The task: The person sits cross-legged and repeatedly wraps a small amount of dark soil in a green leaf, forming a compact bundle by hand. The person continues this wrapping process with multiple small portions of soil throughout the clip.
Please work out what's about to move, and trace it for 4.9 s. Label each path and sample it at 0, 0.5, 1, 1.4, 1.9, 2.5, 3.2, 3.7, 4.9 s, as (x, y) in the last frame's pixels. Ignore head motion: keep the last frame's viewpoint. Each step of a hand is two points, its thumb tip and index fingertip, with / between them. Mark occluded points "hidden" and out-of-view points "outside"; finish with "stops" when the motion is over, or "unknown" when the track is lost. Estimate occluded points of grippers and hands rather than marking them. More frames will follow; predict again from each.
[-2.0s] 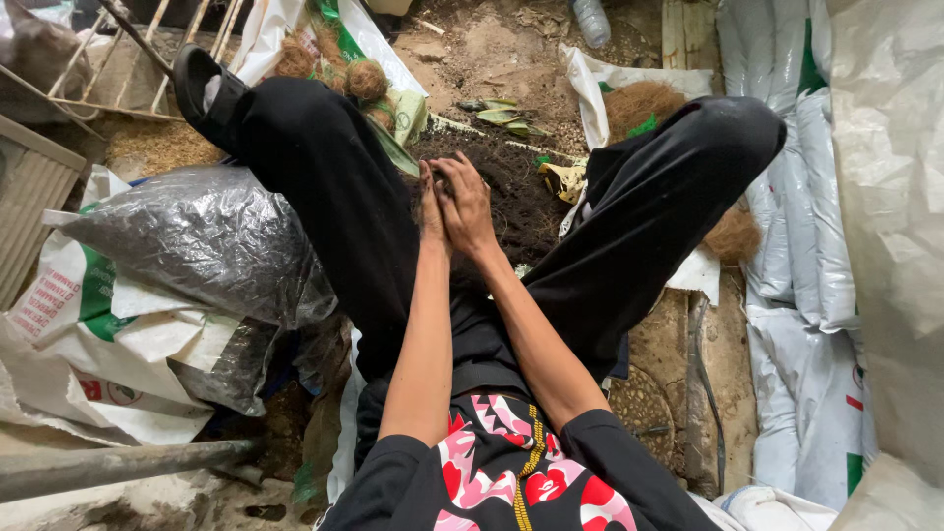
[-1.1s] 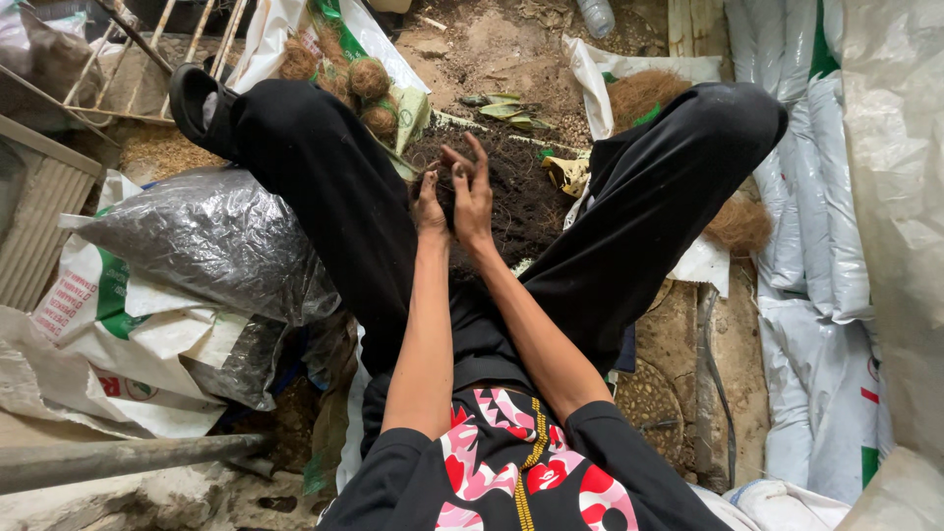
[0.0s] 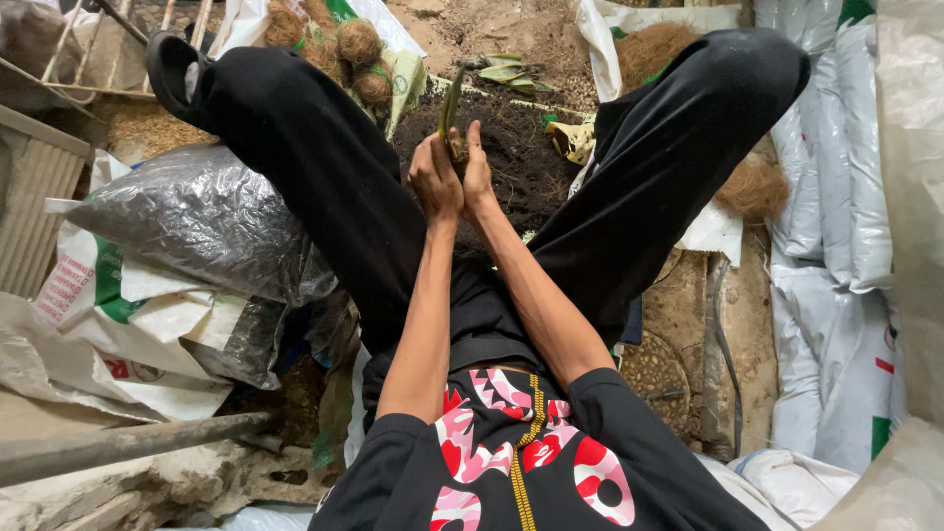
green-leaved seedling with dark soil root ball: (453, 152) (451, 164) (447, 164) (421, 170) (439, 167) (446, 153) (442, 158) stops
left hand: (437, 138)/(450, 138) (474, 146)/(458, 149) (461, 139)/(441, 137) (408, 139)/(387, 149) (434, 139)/(431, 138) (413, 135)/(432, 138) (429, 138)/(426, 136) (436, 144)/(438, 137) (423, 146)/(452, 138)
right hand: (479, 122)/(455, 157) (499, 134)/(448, 137) (500, 132)/(471, 122) (446, 170)/(469, 153) (461, 233)/(454, 209) (475, 101)/(465, 103) (454, 139)/(447, 118) (436, 207)/(441, 182) (461, 112)/(446, 100)

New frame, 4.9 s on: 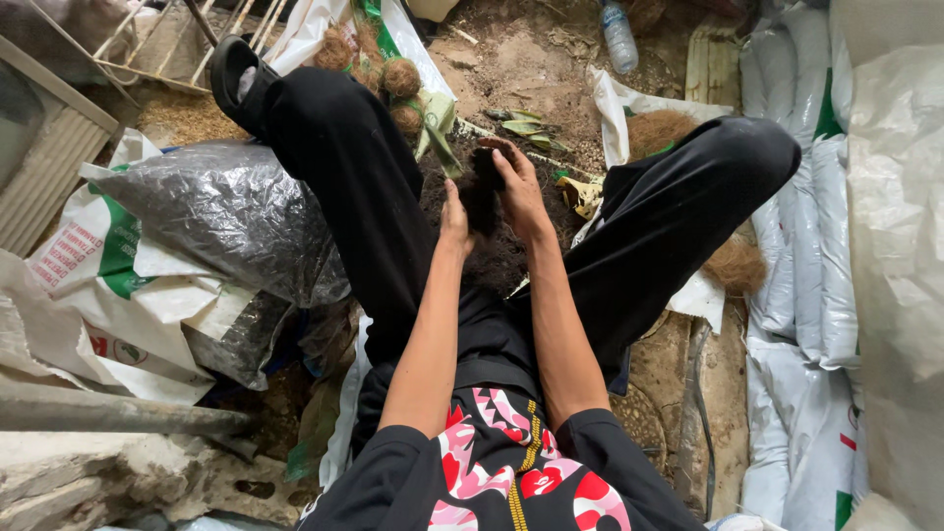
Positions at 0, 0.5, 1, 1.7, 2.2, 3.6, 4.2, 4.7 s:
left hand: (448, 181)/(474, 178) (447, 185)/(472, 184) (465, 178)/(477, 178) (483, 173)/(469, 166) (500, 184)/(491, 195) (471, 192)/(469, 193) (445, 175)/(472, 172) (448, 175)/(470, 174)
right hand: (495, 154)/(482, 142) (495, 161)/(488, 152) (479, 167)/(475, 152) (515, 174)/(488, 172) (509, 184)/(477, 195) (464, 240)/(471, 224) (499, 149)/(488, 148) (492, 150)/(480, 151)

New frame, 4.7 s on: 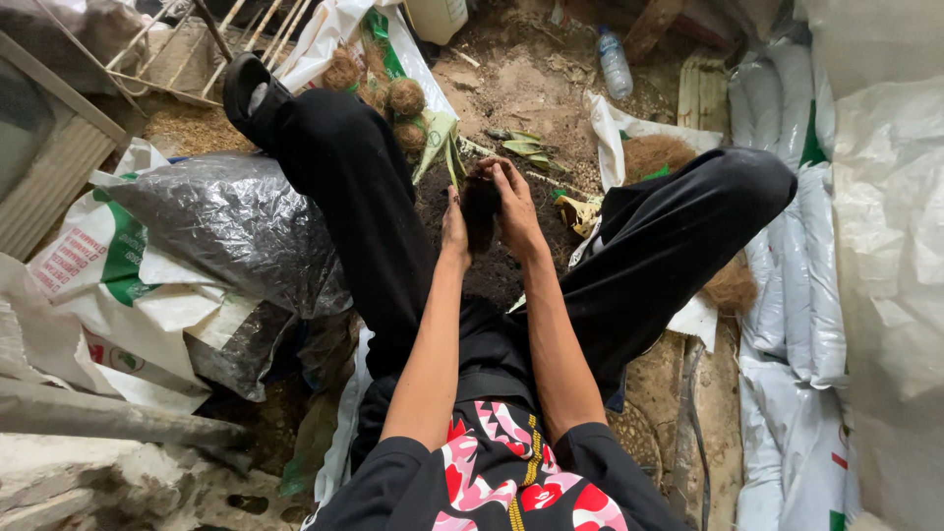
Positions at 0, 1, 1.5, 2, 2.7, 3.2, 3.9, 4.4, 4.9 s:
green-leaved seedling with dark soil root ball: (474, 204) (470, 207) (463, 208) (459, 198) (460, 212) (452, 190) (459, 217) stops
left hand: (449, 190)/(470, 189) (443, 189)/(477, 186) (447, 192)/(467, 192) (440, 183)/(471, 188) (460, 181)/(465, 187) (420, 160)/(450, 165) (454, 193)/(452, 197) (464, 207)/(456, 205) (444, 200)/(455, 209)
right hand: (494, 167)/(482, 167) (497, 177)/(484, 169) (485, 178)/(479, 171) (473, 184)/(473, 172) (486, 184)/(482, 174) (482, 237)/(511, 229) (463, 245)/(461, 239) (478, 215)/(483, 218) (501, 180)/(517, 198)

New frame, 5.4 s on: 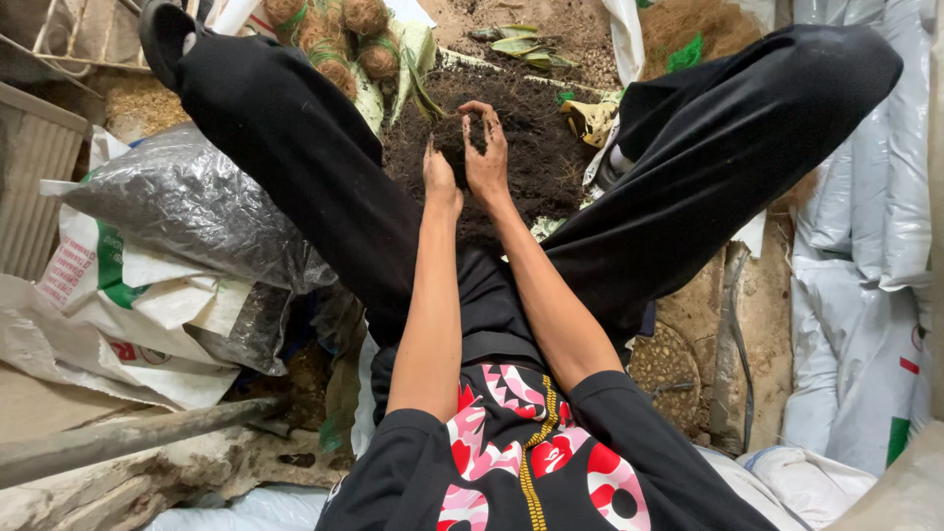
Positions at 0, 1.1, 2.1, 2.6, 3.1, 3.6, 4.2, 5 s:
left hand: (437, 136)/(450, 124) (446, 127)/(463, 127) (471, 137)/(473, 129) (456, 136)/(447, 130) (459, 134)/(454, 129) (455, 127)/(454, 124) (428, 134)/(450, 128) (451, 128)/(453, 127)
right hand: (464, 119)/(465, 111) (447, 124)/(454, 111) (488, 106)/(482, 100) (473, 156)/(492, 138) (472, 220)/(469, 201) (486, 137)/(496, 121) (460, 153)/(459, 131) (463, 142)/(461, 119)

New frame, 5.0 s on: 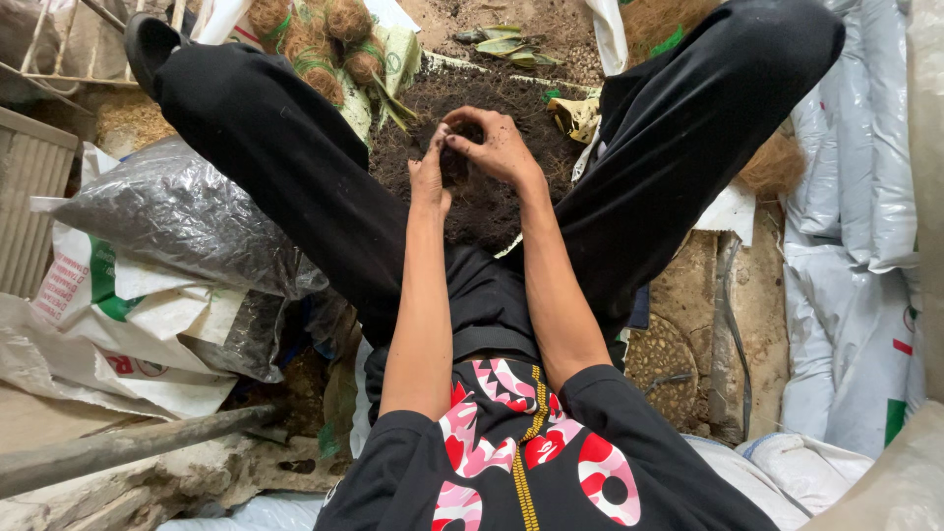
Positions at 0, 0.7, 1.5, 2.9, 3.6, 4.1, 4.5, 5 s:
green-leaved seedling with dark soil root ball: (453, 156) (442, 156) (434, 156) (437, 164) (439, 156) stops
left hand: (438, 130)/(440, 130) (432, 136)/(421, 143) (404, 134)/(424, 126) (425, 137)/(432, 134) (441, 136)/(433, 127) (404, 138)/(434, 126) (400, 133)/(428, 130) (408, 129)/(423, 129)
right hand: (449, 143)/(446, 121) (463, 125)/(462, 111) (463, 226)/(456, 206) (462, 175)/(461, 160) (469, 225)/(467, 207) (447, 124)/(439, 112) (447, 140)/(436, 118) (439, 153)/(429, 136)

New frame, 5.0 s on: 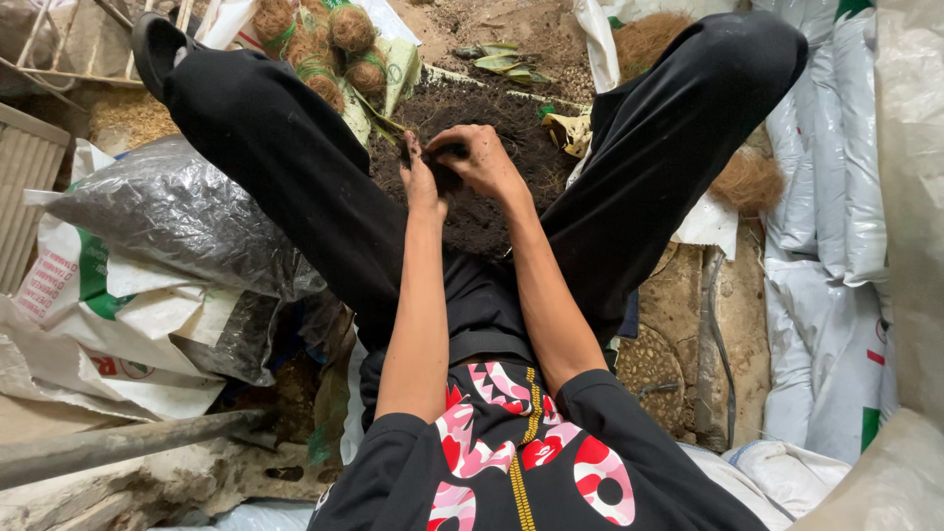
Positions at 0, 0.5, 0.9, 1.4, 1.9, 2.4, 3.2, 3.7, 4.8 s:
green-leaved seedling with dark soil root ball: (435, 162) (433, 158) (430, 164) (435, 166) (425, 175) (427, 172) (447, 161) (447, 157) (465, 168)
left hand: (407, 136)/(421, 137) (424, 136)/(423, 134) (402, 133)/(419, 134) (425, 139)/(425, 135) (412, 148)/(416, 145) (420, 150)/(421, 149) (425, 133)/(433, 128) (437, 129)/(438, 118) (497, 140)/(471, 159)
right hand: (439, 159)/(429, 143) (444, 144)/(433, 124) (436, 168)/(434, 145) (442, 137)/(440, 126) (448, 192)/(453, 160) (442, 213)/(444, 193) (459, 158)/(443, 123) (462, 149)/(445, 116) (492, 137)/(463, 150)

